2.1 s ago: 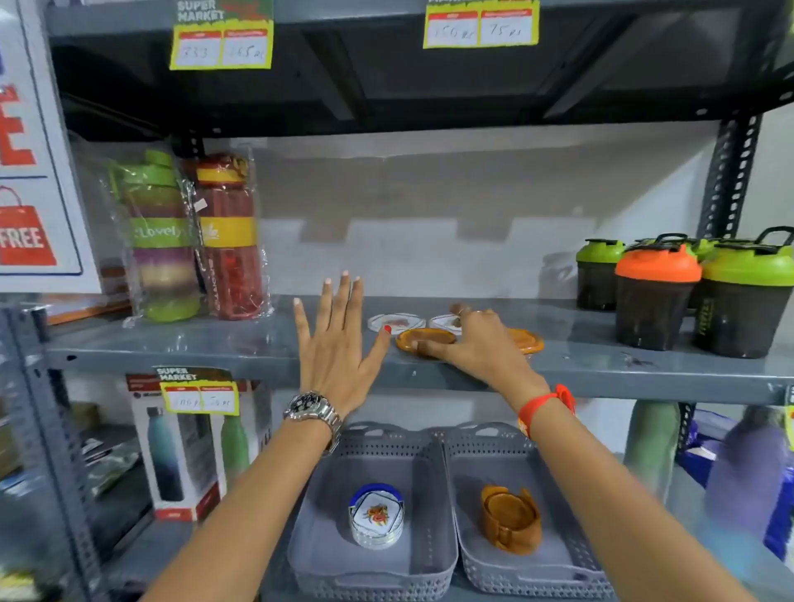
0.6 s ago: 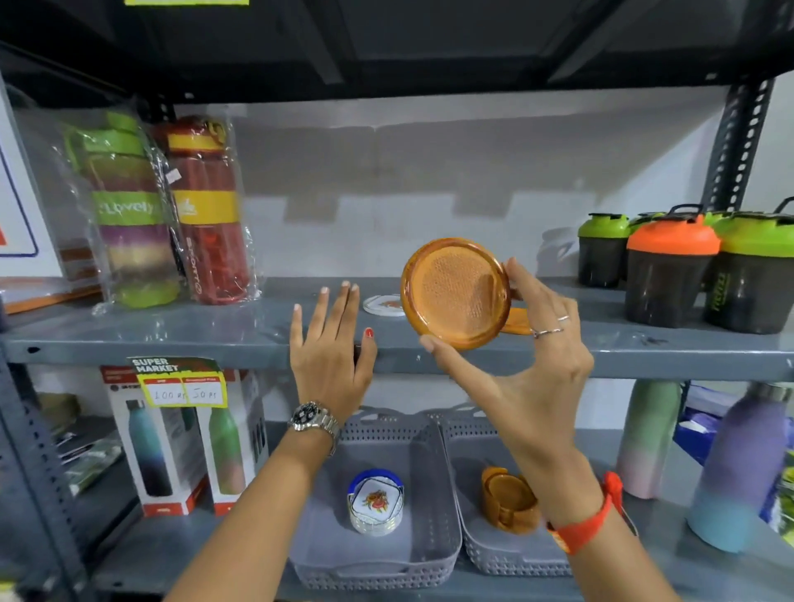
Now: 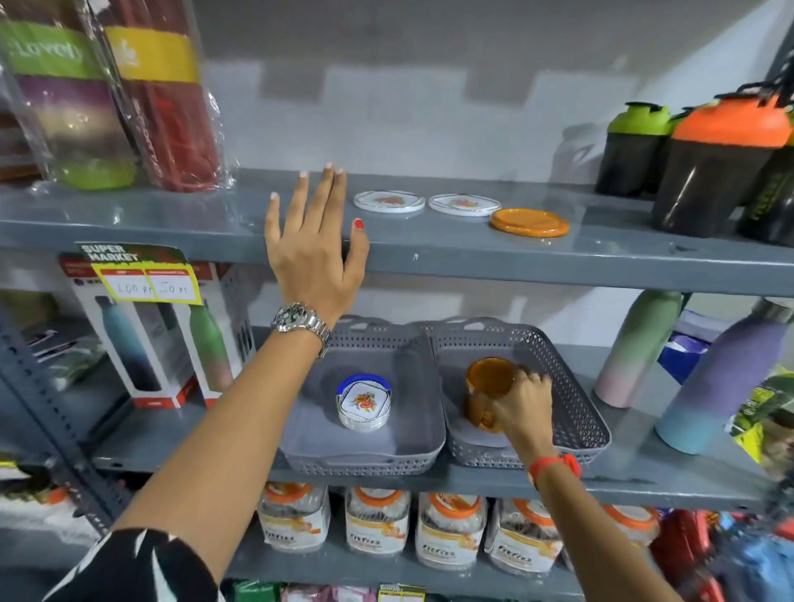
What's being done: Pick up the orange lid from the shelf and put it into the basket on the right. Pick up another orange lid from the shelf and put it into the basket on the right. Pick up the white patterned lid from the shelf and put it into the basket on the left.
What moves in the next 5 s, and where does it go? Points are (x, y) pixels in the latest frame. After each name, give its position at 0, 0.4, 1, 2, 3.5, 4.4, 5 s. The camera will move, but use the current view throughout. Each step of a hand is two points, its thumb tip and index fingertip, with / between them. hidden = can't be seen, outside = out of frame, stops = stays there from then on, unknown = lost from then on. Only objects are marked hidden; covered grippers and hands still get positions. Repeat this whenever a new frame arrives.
orange round lid: (530, 222) (530, 222) (530, 222) (485, 159) (497, 388) stops
right hand: (472, 390)/(506, 382) (483, 394)/(507, 392) (487, 311)/(485, 299) (449, 190)/(543, 103) (481, 392)/(511, 386) (517, 291)/(503, 283) (434, 210)/(477, 199)

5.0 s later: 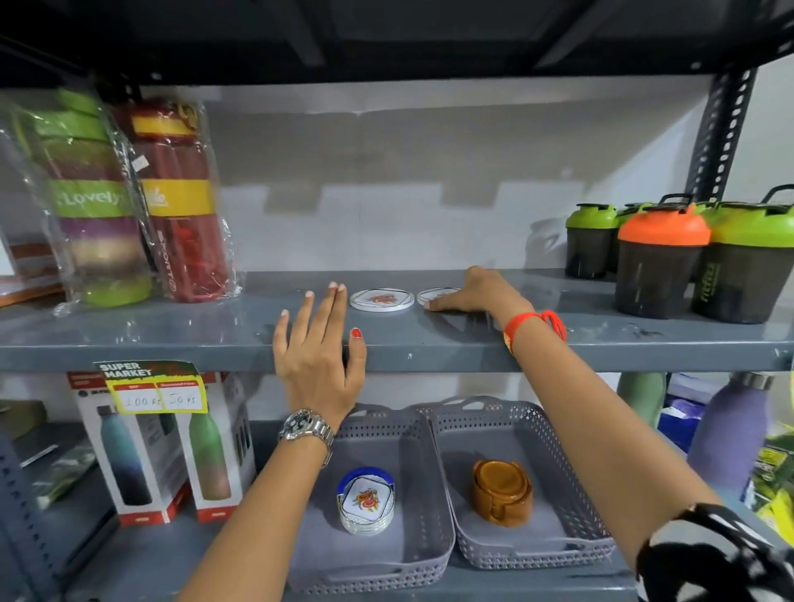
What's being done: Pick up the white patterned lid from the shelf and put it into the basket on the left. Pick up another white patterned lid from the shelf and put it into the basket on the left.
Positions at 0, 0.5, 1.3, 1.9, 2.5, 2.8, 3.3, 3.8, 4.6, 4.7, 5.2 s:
white floral patterned lid: (439, 298) (441, 253) (427, 404) (369, 511) (357, 494) (365, 495) stops
white floral patterned lid: (382, 299) (382, 299) (382, 299) (382, 299) (382, 299) (382, 299) (380, 299) (391, 288) (455, 279) (455, 281) (416, 467)
left hand: (351, 323)/(337, 285) (349, 322)/(336, 285) (352, 325)/(338, 290) (352, 324)/(340, 288) (354, 324)/(345, 289) (353, 323)/(345, 289) (353, 323)/(343, 292) (354, 324)/(344, 293) (351, 327)/(339, 302) (354, 329)/(338, 300) (351, 324)/(343, 293)
right hand: (423, 308)/(460, 295) (414, 286)/(468, 226) (412, 463)/(460, 367) (354, 532)/(386, 499) (337, 488)/(381, 445) (377, 401)/(386, 390) (360, 298)/(398, 285) (375, 301)/(414, 277) (420, 358)/(508, 230) (422, 361)/(510, 232) (393, 529)/(435, 433)

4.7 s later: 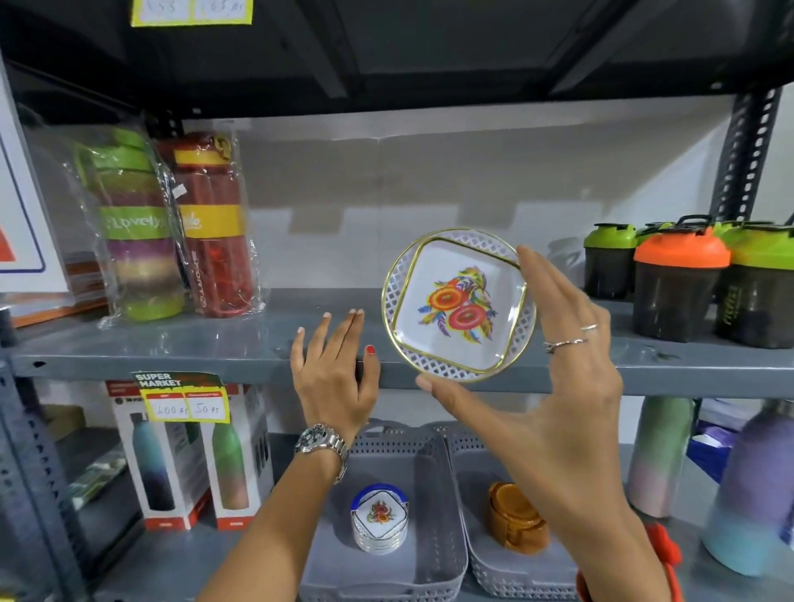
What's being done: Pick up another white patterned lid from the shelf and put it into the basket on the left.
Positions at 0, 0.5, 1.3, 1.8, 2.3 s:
white floral patterned lid: (459, 304) (425, 485) (373, 509) stops
right hand: (426, 379)/(512, 259) (401, 545)/(446, 451) (348, 528)/(398, 477) (360, 544)/(383, 469) (373, 551)/(376, 475)

